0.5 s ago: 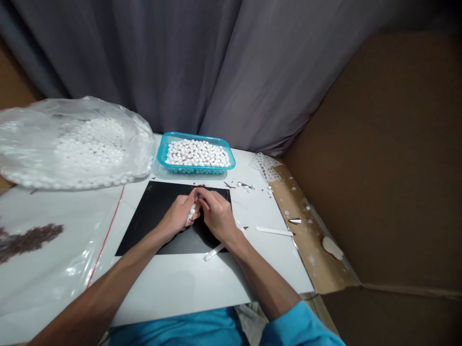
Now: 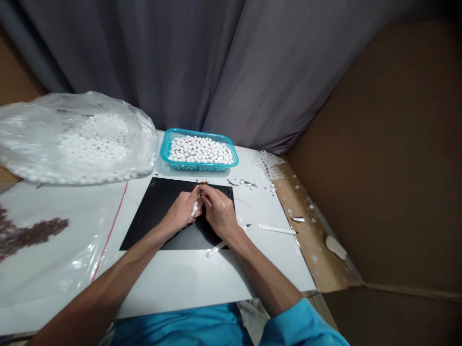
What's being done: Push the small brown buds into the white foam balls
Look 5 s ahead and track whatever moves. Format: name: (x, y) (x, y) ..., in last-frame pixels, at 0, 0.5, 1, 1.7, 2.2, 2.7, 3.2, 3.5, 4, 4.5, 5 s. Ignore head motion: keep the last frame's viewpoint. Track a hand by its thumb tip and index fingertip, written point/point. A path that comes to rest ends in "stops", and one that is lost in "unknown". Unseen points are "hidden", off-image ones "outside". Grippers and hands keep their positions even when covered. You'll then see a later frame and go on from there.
handful of white foam balls: (195, 208) (196, 208) (195, 208) (193, 206) (180, 201) (180, 196) (179, 196) (181, 197) (194, 206) (194, 208) (195, 209)
white foam ball: (199, 194) (199, 192) (199, 188) (206, 186) (219, 170) hidden hidden hidden hidden hidden hidden
white foam ball: hidden hidden hidden hidden hidden hidden hidden (182, 184) (199, 195) (201, 197) (203, 198)
left hand: (202, 186)/(200, 207) (203, 187)/(199, 209) (203, 186)/(200, 207) (199, 182)/(201, 201) (188, 184)/(188, 191) (185, 181)/(188, 185) (181, 174)/(185, 188) (184, 175)/(188, 190) (202, 186)/(201, 204) (205, 187)/(202, 206) (208, 187)/(203, 207)
right hand: (207, 197)/(197, 187) (204, 198)/(195, 189) (203, 199)/(200, 180) (210, 187)/(211, 182) (220, 171)/(221, 171) (211, 169)/(206, 169) (199, 178)/(198, 181) (197, 178)/(197, 181) (207, 197)/(207, 192) (207, 199)/(209, 197) (206, 201)/(208, 199)

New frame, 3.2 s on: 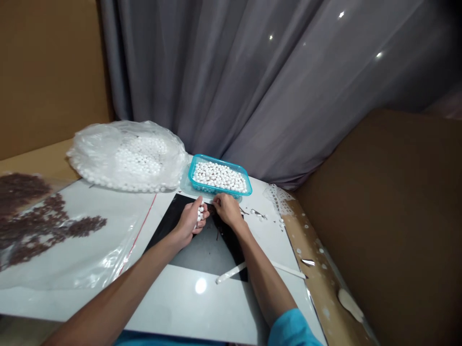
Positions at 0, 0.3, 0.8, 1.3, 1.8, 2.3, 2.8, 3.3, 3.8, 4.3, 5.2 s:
handful of white foam balls: (200, 214) (201, 216) (213, 226) (213, 228) (214, 230) (212, 233) (217, 231) (216, 227) (216, 228) (217, 230) (202, 220)
white foam ball: hidden (204, 204) (218, 217) (220, 219) (222, 220) (223, 221) (223, 222) (222, 219) (221, 220) (222, 221) (234, 195)
left hand: (206, 195)/(206, 208) (208, 196)/(208, 210) (222, 209)/(219, 225) (225, 210)/(219, 228) (227, 211)/(220, 229) (227, 214)/(218, 231) (227, 214)/(218, 232) (225, 211)/(217, 228) (224, 212)/(217, 230) (224, 215)/(217, 232) (211, 206)/(210, 212)
right hand: (215, 201)/(214, 203) (218, 201)/(217, 203) (225, 220)/(225, 216) (225, 222)/(226, 220) (225, 224)/(225, 222) (223, 225)/(225, 223) (224, 224)/(225, 223) (224, 222)/(224, 221) (223, 221)/(223, 222) (222, 222)/(223, 223) (234, 195)/(233, 191)

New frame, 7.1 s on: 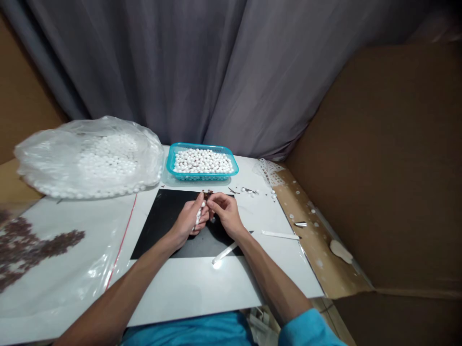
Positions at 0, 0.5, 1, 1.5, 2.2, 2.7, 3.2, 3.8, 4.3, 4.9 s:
handful of white foam balls: (199, 213) (201, 216) (202, 217) (200, 212) (204, 216) (208, 214) hidden hidden hidden (190, 195)
white foam ball: (204, 203) (205, 203) (205, 203) (202, 201) (206, 202) (210, 199) (223, 193) stops
left hand: (206, 192)/(205, 212) (206, 194)/(204, 212) (208, 196)/(206, 214) (203, 192)/(202, 209) (207, 195)/(208, 214) (214, 199)/(212, 212) (226, 227)/(215, 238) (216, 249)/(206, 256) (215, 261)/(202, 272) (197, 182)/(189, 189)
right hand: (209, 200)/(209, 202) (210, 201)/(210, 204) (208, 200)/(207, 207) (210, 196)/(207, 198) (207, 205)/(204, 202) (215, 203)/(210, 195) (224, 193)/(223, 189) stops

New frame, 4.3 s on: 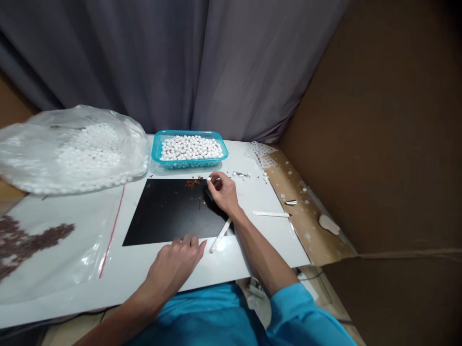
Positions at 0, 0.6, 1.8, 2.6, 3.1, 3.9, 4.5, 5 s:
handful of white foam balls: hidden (176, 182) (170, 186) (162, 190) (165, 191) (168, 193) (168, 192) (176, 196)
white foam ball: hidden hidden hidden hidden (167, 182) (170, 184) (171, 184) (180, 189)
left hand: (205, 243)/(193, 253) (183, 169)/(174, 176) (177, 175)/(170, 178) (167, 171)/(165, 185) (169, 171)/(169, 187) (172, 173)/(172, 188) (173, 174)/(173, 189) (183, 177)/(181, 195)
right hand: (210, 181)/(210, 178) (208, 180)/(209, 176) (208, 180)/(205, 185) (197, 171)/(195, 173) (195, 174)/(195, 175) (201, 173)/(202, 174) (200, 173)/(200, 175) (187, 189)/(189, 191)

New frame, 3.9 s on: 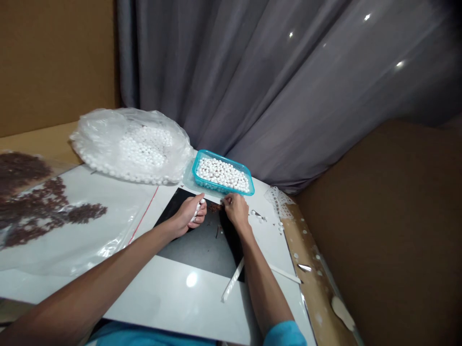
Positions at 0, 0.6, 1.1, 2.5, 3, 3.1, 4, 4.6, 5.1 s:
handful of white foam balls: (198, 210) (198, 209) (205, 216) (211, 225) (212, 226) (212, 226) (213, 227) hidden hidden
white foam ball: (202, 202) (203, 202) (210, 211) (215, 220) stops
left hand: (208, 193)/(202, 207) (209, 193)/(203, 208) (218, 201)/(209, 217) (226, 211)/(207, 224) (226, 212)/(207, 224) (226, 213)/(207, 224) (224, 211)/(209, 225) (221, 210)/(211, 231) (220, 211)/(213, 234)
right hand: (226, 199)/(225, 200) (225, 199)/(224, 201) (220, 215)/(218, 216) (220, 223)/(218, 226) (219, 224)/(217, 227) stops

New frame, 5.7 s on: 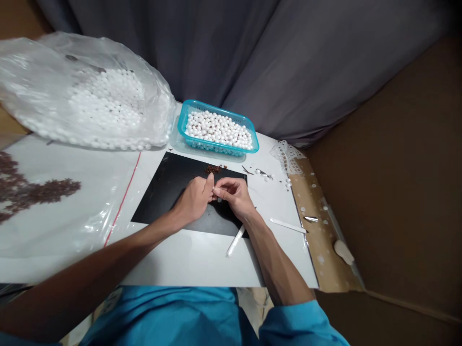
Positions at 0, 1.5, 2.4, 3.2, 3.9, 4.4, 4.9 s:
handful of white foam balls: hidden (209, 185) (192, 186) (198, 182) (204, 183) (208, 187) (207, 189)
white foam ball: (213, 189) (211, 181) (245, 135) hidden hidden hidden hidden
left hand: (217, 175)/(210, 200) (212, 169)/(206, 188) (200, 173)/(196, 177) (210, 165)/(202, 179) (219, 164)/(208, 181) (221, 166)/(214, 188) (219, 167)/(215, 189)
right hand: (213, 192)/(215, 190) (212, 184)/(214, 183) (244, 138)/(242, 129) (232, 168)/(229, 168) (229, 176)/(228, 175) (225, 182)/(226, 181) (223, 177)/(222, 178)

